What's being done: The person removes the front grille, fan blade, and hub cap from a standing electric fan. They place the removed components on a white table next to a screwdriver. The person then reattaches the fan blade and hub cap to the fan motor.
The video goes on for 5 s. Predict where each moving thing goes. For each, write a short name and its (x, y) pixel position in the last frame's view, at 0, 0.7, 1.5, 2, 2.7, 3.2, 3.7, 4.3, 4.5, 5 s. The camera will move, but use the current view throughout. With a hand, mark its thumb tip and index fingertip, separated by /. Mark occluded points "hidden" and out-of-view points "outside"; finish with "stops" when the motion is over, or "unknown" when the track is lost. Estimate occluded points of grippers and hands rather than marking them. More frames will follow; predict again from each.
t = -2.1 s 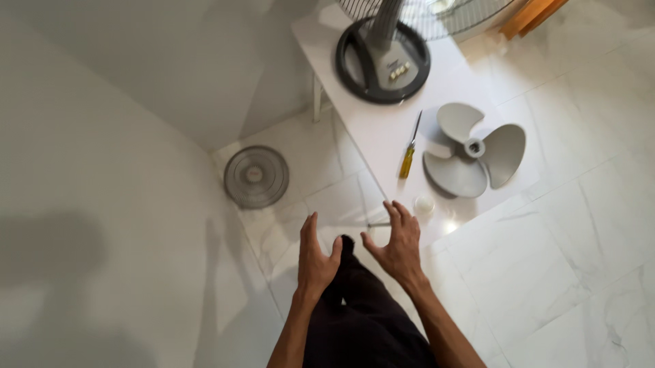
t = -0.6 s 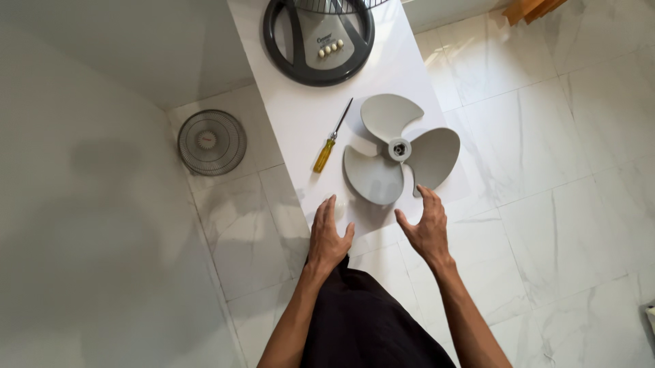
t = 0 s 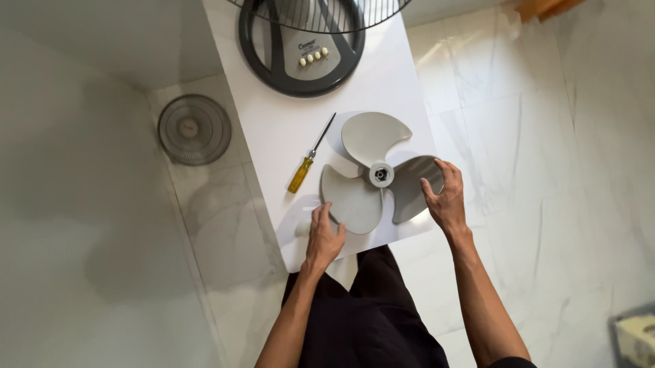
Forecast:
grey three-bladed fan propeller: (381, 175) (379, 164) (361, 216) (321, 284) (316, 262) (270, 237) (239, 230) (197, 227) (189, 240) (188, 242)
left hand: (344, 224)/(328, 201) (341, 209)/(324, 202) (316, 273)/(311, 257) (278, 348)/(272, 325) (273, 328)/(262, 306) (243, 299)/(232, 293) (240, 304)/(238, 300) (163, 302)/(169, 272) (140, 315)/(144, 284) (127, 317)/(135, 286)
right hand: (422, 181)/(436, 161) (428, 152)/(424, 143) (426, 201)/(419, 186) (390, 262)/(381, 242) (385, 240)/(378, 219) (372, 212)/(355, 186) (323, 198)/(310, 186) (280, 218)/(277, 208) (269, 228)/(268, 220) (260, 225)/(259, 212)

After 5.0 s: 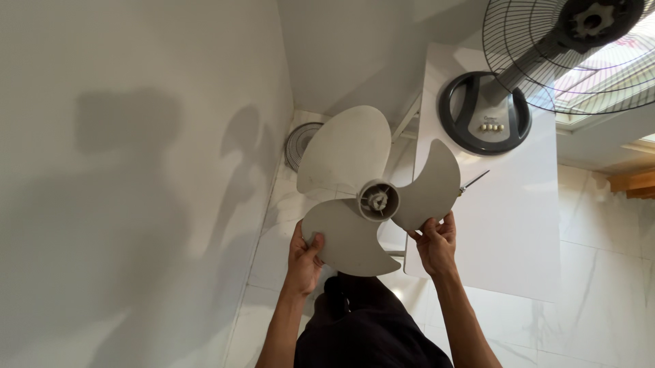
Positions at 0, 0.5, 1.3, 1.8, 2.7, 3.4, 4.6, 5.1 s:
grey three-bladed fan propeller: (378, 200) (367, 166) (382, 147) (363, 170) (343, 196) (378, 185) (386, 201) (391, 204)
left hand: (320, 232)/(321, 215) (323, 199)/(328, 188) (329, 169)/(330, 159) (303, 189)/(310, 179) (278, 217)/(289, 208) (323, 228)/(331, 215) (329, 239)/(336, 230) (332, 240)/(337, 228)
right hand: (430, 215)/(433, 205) (434, 193)/(434, 185) (455, 170)/(451, 163) (429, 196)/(424, 192) (411, 228)/(407, 226) (437, 227)/(433, 226) (470, 213)/(478, 202) (460, 217)/(465, 207)

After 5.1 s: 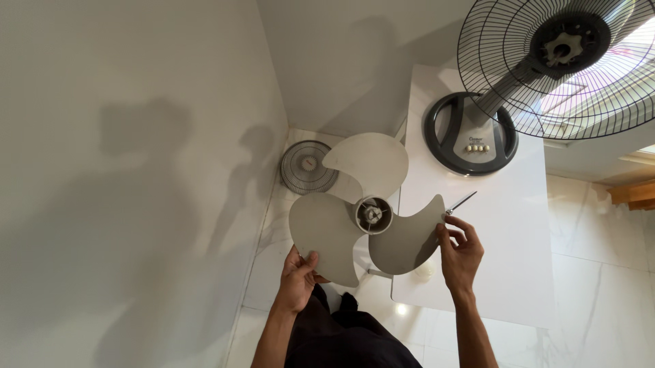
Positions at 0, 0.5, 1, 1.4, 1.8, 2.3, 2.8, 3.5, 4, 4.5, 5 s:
grey three-bladed fan propeller: (372, 215) (368, 208) (369, 208) (377, 215) (383, 218) (372, 204) (345, 161) (351, 161) (352, 155) (369, 142) (390, 133)
left hand: (314, 250)/(320, 239) (314, 243)/(323, 233) (313, 245)/(322, 235) (320, 250)/(324, 238) (321, 252)/(326, 242) (312, 238)/(320, 228) (303, 215)/(322, 197) (291, 196)/(310, 189) (292, 187)/(316, 181) (330, 133)/(344, 140) (353, 151)/(362, 148)
right hand: (440, 227)/(445, 217) (440, 226)/(448, 214) (443, 230)/(449, 219) (443, 231)/(448, 222) (440, 228)/(446, 220) (441, 227)/(447, 217) (440, 188)/(409, 178) (388, 191)/(399, 184) (391, 186)/(402, 178) (403, 182)/(396, 169) (406, 180)/(394, 171)

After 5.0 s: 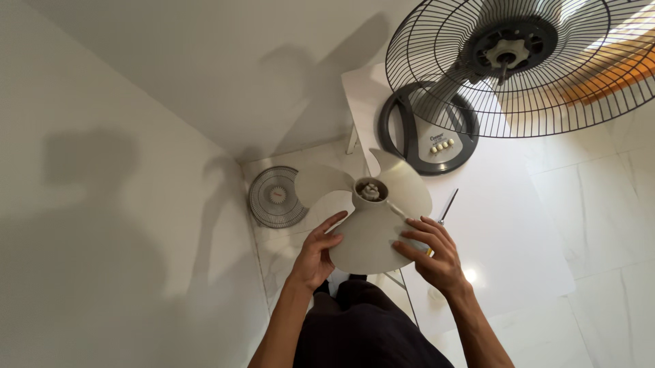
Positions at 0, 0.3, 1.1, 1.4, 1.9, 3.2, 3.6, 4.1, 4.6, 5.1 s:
grey three-bladed fan propeller: (370, 193) (360, 193) (348, 202) (345, 202) (363, 204) (415, 196) (407, 182) (424, 165) (438, 162) (451, 142)
left hand: (340, 235)/(346, 215) (343, 244)/(347, 217) (310, 230)/(328, 209) (301, 230)/(325, 211) (311, 236)/(339, 217) (355, 236)/(363, 212) (351, 183)/(357, 177) (337, 177)/(362, 166) (353, 178)/(375, 166) (373, 151)/(385, 141)
right hand: (410, 241)/(396, 244) (426, 246)/(413, 232) (383, 227)/(381, 219) (372, 235)/(372, 224) (378, 241)/(382, 228) (476, 238)/(472, 237) (468, 223)/(463, 218) (470, 222)/(469, 231) (495, 217)/(495, 225) (519, 195)/(517, 201)

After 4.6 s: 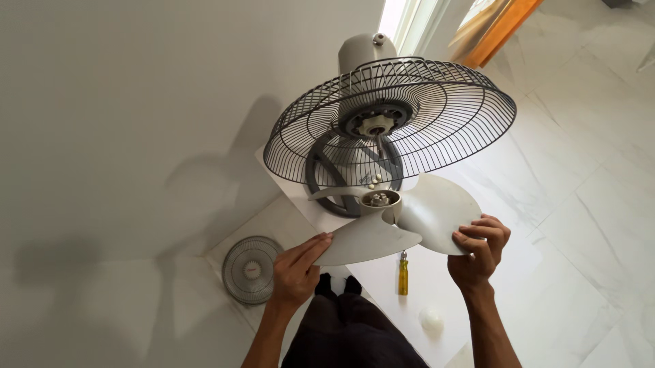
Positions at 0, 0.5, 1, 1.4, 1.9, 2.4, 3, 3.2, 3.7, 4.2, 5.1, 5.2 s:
grey three-bladed fan propeller: (381, 204) (381, 188) (376, 170) (376, 168) (371, 165) (368, 153) (364, 147) (363, 148) (368, 152) (370, 154) (373, 149) (373, 149)
left hand: (312, 256)/(327, 238) (317, 229)/(322, 217) (312, 206)/(315, 195) (311, 205)/(315, 196) (310, 192)/(311, 185) (304, 172)/(303, 170) (301, 164)/(301, 165) (301, 165)/(300, 164) (304, 162)/(302, 161) (306, 181)/(305, 179) (308, 172)/(307, 168) (308, 172)/(306, 166)
right hand: (454, 227)/(457, 238) (463, 203)/(463, 213) (454, 191)/(455, 200) (454, 191)/(454, 200) (455, 174)/(452, 178) (452, 147)/(450, 140) (434, 136)/(448, 118) (432, 142)/(463, 122) (430, 148)/(449, 135) (435, 147)/(457, 141) (435, 146)/(461, 139) (434, 145)/(461, 136)

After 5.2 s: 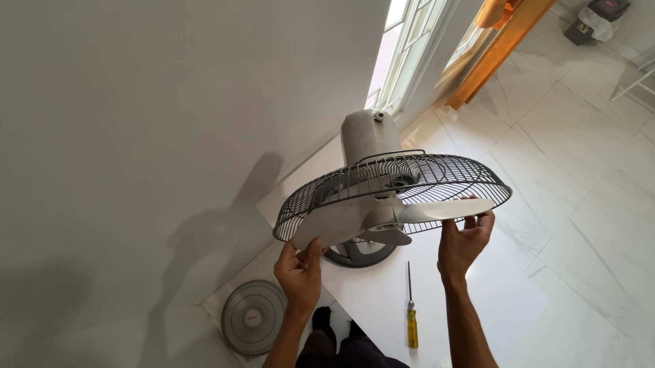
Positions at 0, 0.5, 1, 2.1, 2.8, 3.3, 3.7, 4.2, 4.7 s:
left hand: (320, 243)/(316, 235) (288, 250)/(290, 240) (319, 227)/(310, 209) (330, 237)/(320, 220) (320, 237)/(324, 232) (317, 235)/(323, 232) (320, 235)/(323, 228) (319, 236)/(320, 228) (323, 238)/(325, 229)
right hand: (443, 206)/(470, 198) (413, 229)/(441, 217) (370, 232)/(410, 215) (374, 234)/(412, 222) (364, 233)/(378, 216) (362, 235)/(378, 222) (366, 233)/(377, 221) stops

